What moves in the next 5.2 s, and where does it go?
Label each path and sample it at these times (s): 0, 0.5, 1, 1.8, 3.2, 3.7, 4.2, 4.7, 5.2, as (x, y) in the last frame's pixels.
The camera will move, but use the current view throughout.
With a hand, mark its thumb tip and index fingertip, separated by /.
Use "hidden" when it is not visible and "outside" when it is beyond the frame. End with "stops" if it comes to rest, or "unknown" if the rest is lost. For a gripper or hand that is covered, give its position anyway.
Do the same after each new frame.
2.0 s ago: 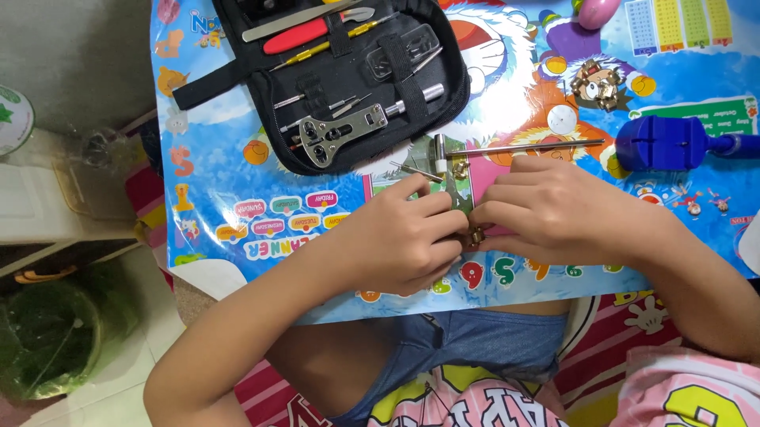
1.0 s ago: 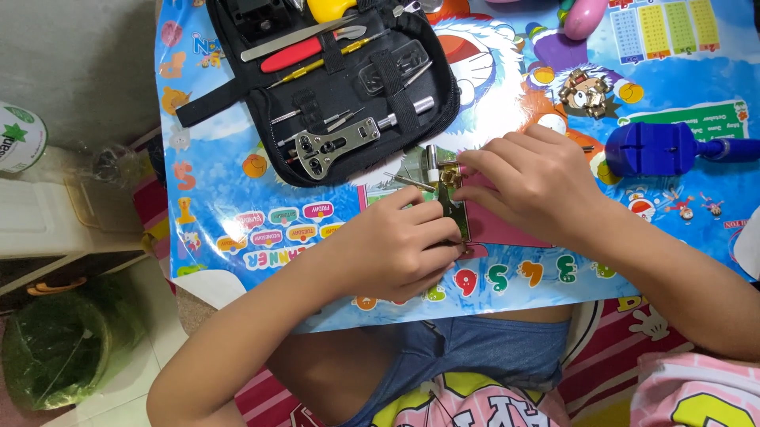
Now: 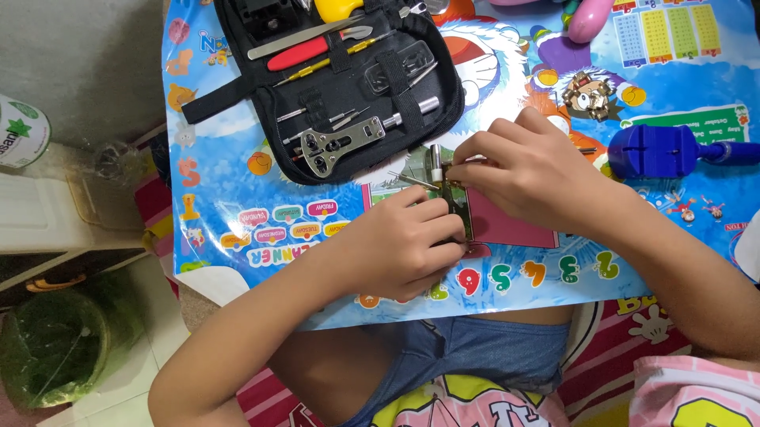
gold metal wristwatch: (467, 248) (466, 248) (465, 243) (444, 253) (448, 244) (448, 246) (452, 248) (472, 247) (474, 236)
left hand: (454, 256)/(446, 253) (460, 252)/(457, 249) (462, 253)/(453, 244) (458, 222)/(457, 224) (456, 213)/(453, 216) (453, 211)/(450, 215) (456, 220)/(453, 224) (469, 242)/(463, 245) (471, 262)/(460, 255)
right hand: (466, 168)/(455, 172) (499, 171)/(515, 139) (623, 83)/(637, 65) (582, 107)/(598, 56) (629, 85)/(612, 93) (634, 107)/(630, 122) (605, 121)/(620, 113) (548, 162)/(540, 158) (486, 229)/(474, 217)

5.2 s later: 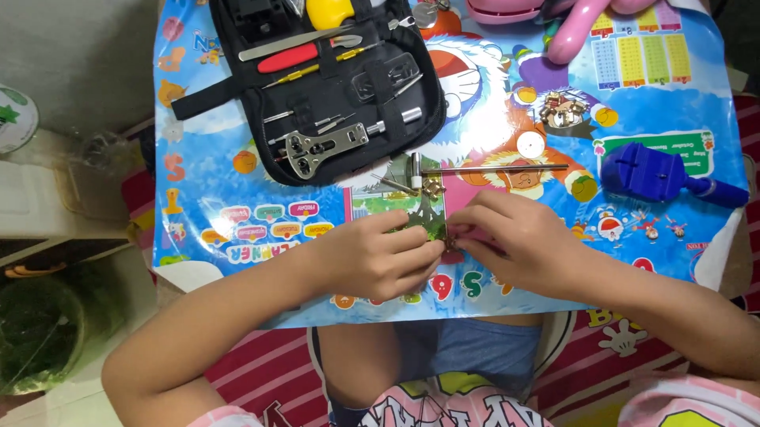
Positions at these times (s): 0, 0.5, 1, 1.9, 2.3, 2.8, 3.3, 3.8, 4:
right hand: (461, 238)/(449, 225) (466, 240)/(452, 235) (455, 249)/(456, 238) (451, 250)/(452, 236) (454, 248)/(453, 239) (458, 242)/(445, 243) (451, 253)/(454, 243) stops

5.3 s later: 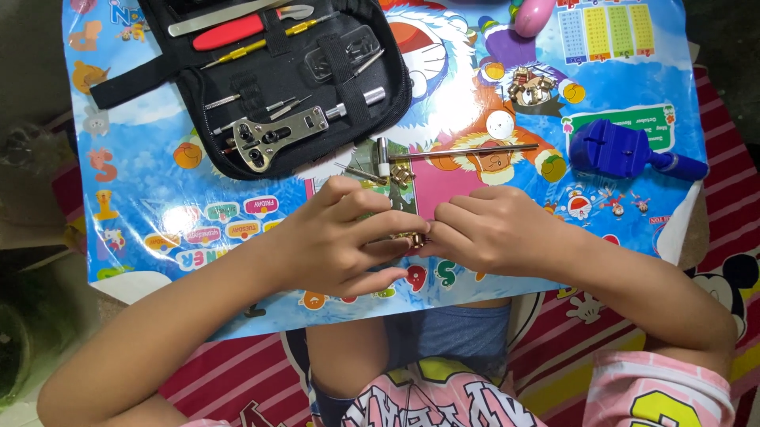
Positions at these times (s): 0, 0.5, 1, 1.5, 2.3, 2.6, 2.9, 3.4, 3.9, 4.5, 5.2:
left hand: (411, 276)/(404, 243) (408, 268)/(403, 248) (405, 264)/(407, 248) (406, 273)/(409, 251) (403, 271)/(397, 258) (405, 268)/(401, 257) (406, 266)/(398, 255) (407, 262)/(400, 248) (406, 259)/(403, 253) (407, 262)/(401, 250) (414, 254)/(408, 215)
right hand: (416, 248)/(443, 232) (420, 248)/(435, 228) (416, 252)/(436, 234) (418, 248)/(440, 234) (426, 249)/(434, 243) (428, 249)/(431, 245) (432, 243)/(434, 242) (434, 244)/(432, 241) (434, 250)/(434, 239) (425, 245)/(431, 231) (427, 239)/(438, 224)

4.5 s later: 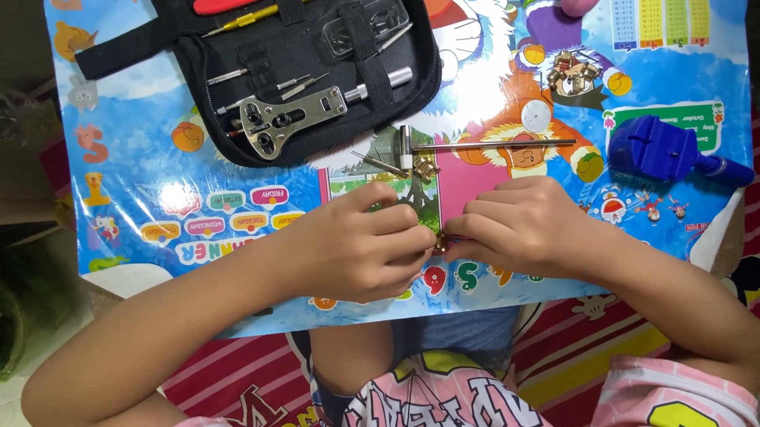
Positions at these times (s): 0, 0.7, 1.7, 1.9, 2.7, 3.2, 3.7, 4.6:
gold metal wristwatch: (437, 246) (427, 237) (428, 253) (427, 251) (412, 239) (422, 246) (416, 236) (407, 231)
left hand: (428, 266)/(421, 252) (435, 257)/(431, 215) (433, 255)/(430, 244) (432, 253)/(429, 242) (416, 240)/(415, 232) (422, 249)/(423, 246) (429, 243)/(422, 243) (432, 234)/(426, 231)
right hand: (445, 246)/(453, 232) (449, 241)/(461, 225) (438, 250)/(450, 242) (438, 251)/(450, 242) (449, 247)/(448, 242) (438, 250)/(439, 245) (440, 246)/(445, 238) (447, 226)/(451, 230)

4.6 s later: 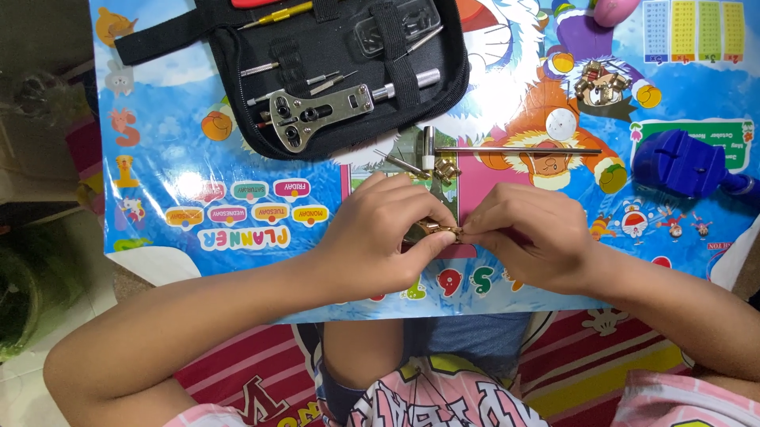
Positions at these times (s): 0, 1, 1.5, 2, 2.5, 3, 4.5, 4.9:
gold metal wristwatch: (427, 231) (428, 233) (426, 242) (431, 250) (434, 255) (433, 253) (450, 241) (450, 236)
left hand: (452, 236)/(446, 232) (458, 242)/(453, 236) (457, 249)/(445, 242) (450, 245)/(445, 252) (459, 252)/(452, 252) (457, 257)/(448, 255) (457, 245)/(457, 242) (454, 232)/(460, 229)
right hand: (468, 229)/(472, 233) (467, 230)/(472, 236) (456, 244)/(458, 239) (457, 254)/(461, 247) (480, 255)/(474, 242) (460, 255)/(469, 251) (467, 249)/(474, 254) (463, 244)/(472, 253)

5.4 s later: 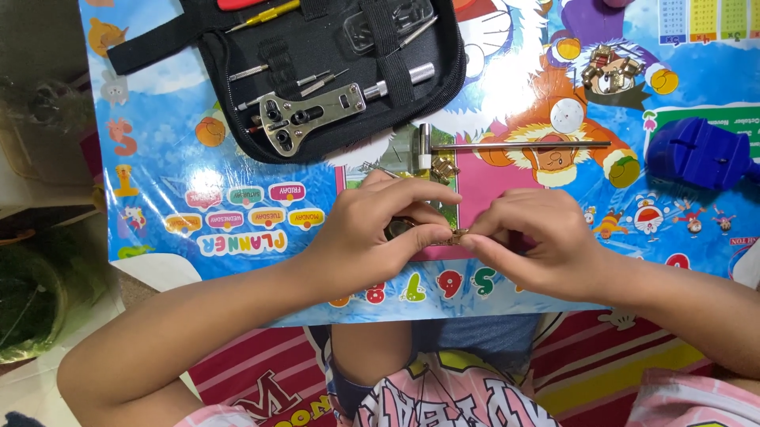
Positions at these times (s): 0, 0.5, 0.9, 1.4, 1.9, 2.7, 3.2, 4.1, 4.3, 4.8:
gold metal wristwatch: (427, 232) (430, 233) (433, 229) (430, 234) (432, 242) (436, 256) (450, 245) (457, 242) (453, 242) (446, 247)
left hand: (449, 232)/(457, 201) (452, 233)/(458, 209) (451, 236)/(464, 208) (454, 249)/(465, 217) (453, 244)/(462, 238) (445, 253)/(400, 262) (447, 242)/(403, 262) (450, 244)/(444, 245) (442, 243)/(436, 242) (460, 267)/(432, 256)
right hand: (462, 241)/(471, 248) (461, 240)/(474, 249) (460, 239)/(482, 246) (460, 243)/(482, 248) (458, 249)/(470, 248) (471, 251)/(465, 255) (467, 236)/(463, 245) (474, 238)/(471, 243) (474, 236)/(471, 233) (494, 236)/(481, 244)

